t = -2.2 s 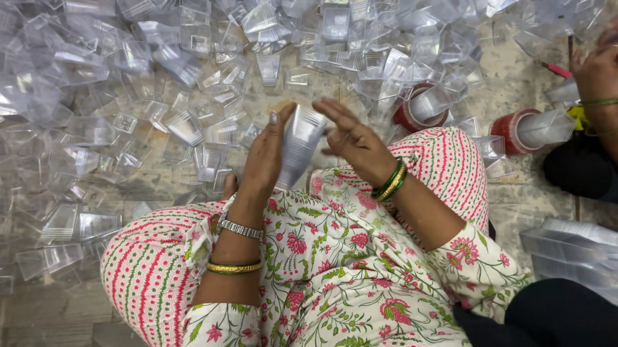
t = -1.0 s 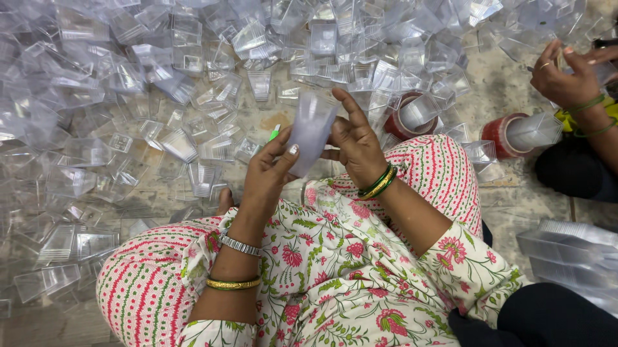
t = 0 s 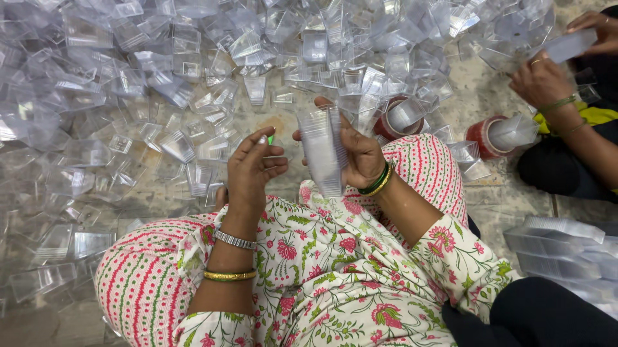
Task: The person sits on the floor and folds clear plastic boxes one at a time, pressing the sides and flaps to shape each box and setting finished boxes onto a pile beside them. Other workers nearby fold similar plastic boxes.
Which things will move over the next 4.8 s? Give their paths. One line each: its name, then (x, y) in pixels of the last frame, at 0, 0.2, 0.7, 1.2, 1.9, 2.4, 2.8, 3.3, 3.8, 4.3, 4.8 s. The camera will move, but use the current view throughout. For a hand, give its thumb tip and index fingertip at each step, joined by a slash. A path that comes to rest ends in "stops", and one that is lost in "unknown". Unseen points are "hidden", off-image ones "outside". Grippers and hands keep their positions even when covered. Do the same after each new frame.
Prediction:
tall stack of clear plastic cups: (323, 149) (324, 152) (316, 148) (316, 143) (319, 141) (290, 179) (293, 177) (308, 144) (311, 154) (248, 151) (252, 153)
left hand: (262, 141)/(271, 131) (268, 139)/(279, 133) (312, 164)/(306, 138) (316, 165)/(301, 141) (316, 165)/(301, 145) (301, 159)/(288, 146) (305, 168)/(295, 152) (310, 166)/(293, 142) (299, 158)/(290, 136) (208, 141)/(219, 121) (212, 142)/(226, 129)
right hand: (347, 130)/(317, 100) (348, 139)/(323, 100) (326, 158)/(329, 109) (333, 151)/(333, 106) (335, 143)/(339, 102) (424, 82)/(465, 68) (388, 98)/(422, 70) (324, 156)/(326, 111) (324, 160)/(316, 111) (316, 123)/(316, 107) (291, 155)/(287, 149)

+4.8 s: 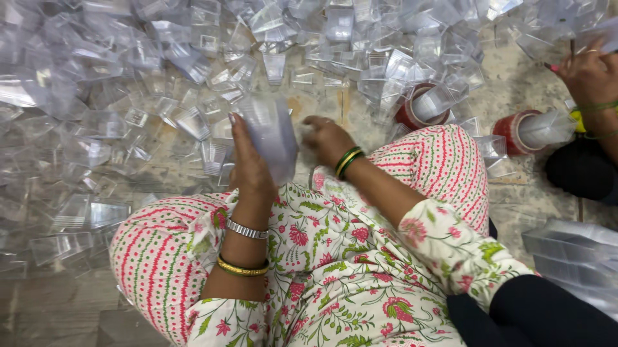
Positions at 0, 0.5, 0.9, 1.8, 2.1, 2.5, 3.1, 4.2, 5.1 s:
tall stack of clear plastic cups: (268, 137) (307, 158) (260, 135) (289, 138) (280, 139) (272, 146) (273, 150) (270, 152) (318, 134)
green utility knife: (285, 134) (285, 134) (285, 134) (322, 141) (328, 142) (319, 151) (305, 163) (304, 159) (335, 131)
left hand: (229, 124)/(243, 112) (271, 119)/(315, 125) (217, 121)/(246, 103) (275, 125)/(286, 117) (258, 135)/(279, 121) (223, 140)/(249, 120) (231, 142)/(256, 129) (224, 142)/(252, 126) (231, 132)/(290, 124)
right hand: (307, 142)/(303, 135) (350, 103)/(323, 110) (288, 172)/(286, 153) (307, 149)/(307, 136) (313, 153)/(307, 141) (319, 161)/(313, 141) (307, 171)/(298, 154) (306, 167)/(299, 149) (360, 102)/(330, 86)

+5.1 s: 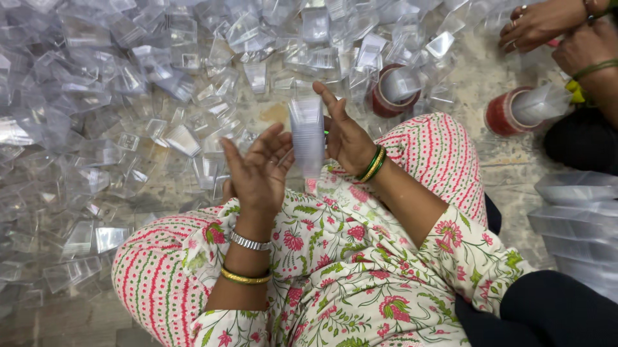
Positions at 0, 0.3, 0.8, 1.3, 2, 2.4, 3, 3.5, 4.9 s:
tall stack of clear plastic cups: (307, 135) (314, 134) (308, 135) (296, 127) (512, 146) (587, 176) hidden hidden hidden
green utility knife: (326, 133) (326, 133) (326, 133) (326, 133) (326, 133) (326, 133) (326, 133) (326, 133) (337, 107)
left hand: (221, 143)/(279, 128) (262, 139)/(273, 127) (305, 154)/(290, 120) (300, 152)/(275, 121) (268, 132)/(266, 117) (231, 129)/(229, 117) (7, 199)/(6, 205) (51, 205)/(56, 211) (103, 72)/(81, 53)
right hand: (343, 99)/(314, 86) (331, 116)/(312, 82) (313, 156)/(310, 88) (308, 138)/(319, 92) (497, 148)/(493, 113) (516, 192)/(520, 180) (376, 132)/(370, 124) (237, 199)/(214, 177) (347, 144)/(355, 140)

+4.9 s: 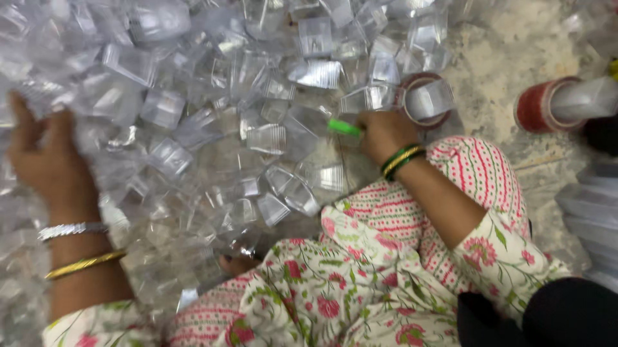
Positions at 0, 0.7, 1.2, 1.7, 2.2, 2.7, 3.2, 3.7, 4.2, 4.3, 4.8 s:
green utility knife: (348, 128) (385, 172) stops
short stack of clear plastic cups: hidden hidden hidden hidden hidden (267, 143) (275, 144) (278, 143) (298, 157) (303, 162) (268, 140)
left hand: (58, 112)/(24, 89) (244, 110)/(215, 78) (261, 252)/(236, 229) (285, 263)/(280, 257) (149, 260)/(131, 250) (247, 122)/(259, 119) (250, 117)/(265, 122) (240, 114)/(265, 119) (282, 140)/(281, 96) (289, 145)/(286, 97) (256, 127)/(255, 108)
right hand: (354, 139)/(362, 132) (345, 93)/(347, 92) (328, 175)/(338, 158) (348, 161)/(349, 153) (275, 126)/(271, 105) (332, 89)/(325, 75) (328, 104)/(327, 98) (305, 121)/(311, 107) (321, 181)/(301, 125) (324, 185)/(305, 132) (347, 127)/(334, 93)

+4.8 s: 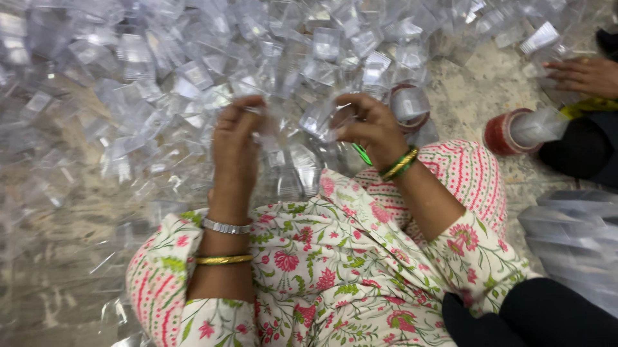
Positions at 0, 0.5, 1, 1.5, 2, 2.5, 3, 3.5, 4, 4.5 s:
green utility knife: (361, 153) (361, 153) (342, 128) (343, 127) (337, 122) (322, 134) (320, 134) (314, 141) (318, 154) (358, 112)
short stack of clear plastic cups: (269, 130) (314, 128) (301, 136) (282, 130) (282, 136) (285, 141) (283, 142) (280, 137) (279, 133) (286, 126)
left hand: (262, 115)/(264, 101) (311, 142)/(305, 109) (276, 120)/(298, 113) (263, 107)/(277, 108) (255, 108)/(284, 123) (256, 113)/(283, 128) (257, 114)/(283, 129) (253, 116)/(277, 125) (245, 116)/(272, 120) (271, 105)/(274, 93)
right hand: (340, 130)/(332, 102) (347, 147)/(338, 93) (356, 135)/(356, 135) (347, 134)/(350, 122) (346, 122)/(338, 117) (311, 131)/(310, 134) (312, 131)/(310, 133) (307, 137)/(303, 139) (315, 151)/(310, 158) (353, 116)/(350, 110)

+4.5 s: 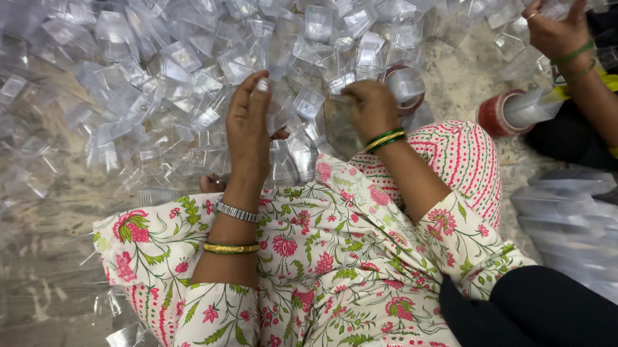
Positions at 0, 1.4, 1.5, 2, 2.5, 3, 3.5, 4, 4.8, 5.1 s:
green utility knife: (351, 96) (366, 137) stops
short stack of clear plastic cups: (279, 111) (285, 133) (287, 136) (278, 131) (296, 144) (300, 141) (295, 140) (301, 140) (298, 141) (297, 150)
clear plastic cup: hidden hidden hidden (311, 103) (306, 131) (312, 120) (316, 110) (315, 110) (323, 108) (401, 52)
left hand: (263, 88)/(265, 76) (287, 112)/(284, 116) (294, 119)/(287, 121) (263, 92)/(282, 103) (293, 115)/(300, 114) (298, 120)/(306, 125) (292, 116)/(303, 126) (296, 112)/(302, 120) (290, 105)/(303, 119) (297, 117)/(311, 125)
right hand: (346, 101)/(344, 95) (337, 120)/(335, 115) (336, 118)/(333, 112) (326, 111)/(312, 94) (323, 146)/(300, 101) (331, 140)/(310, 102) (337, 127)/(317, 94) (338, 131)/(320, 91) (347, 119)/(322, 96) (420, 59)/(420, 63)

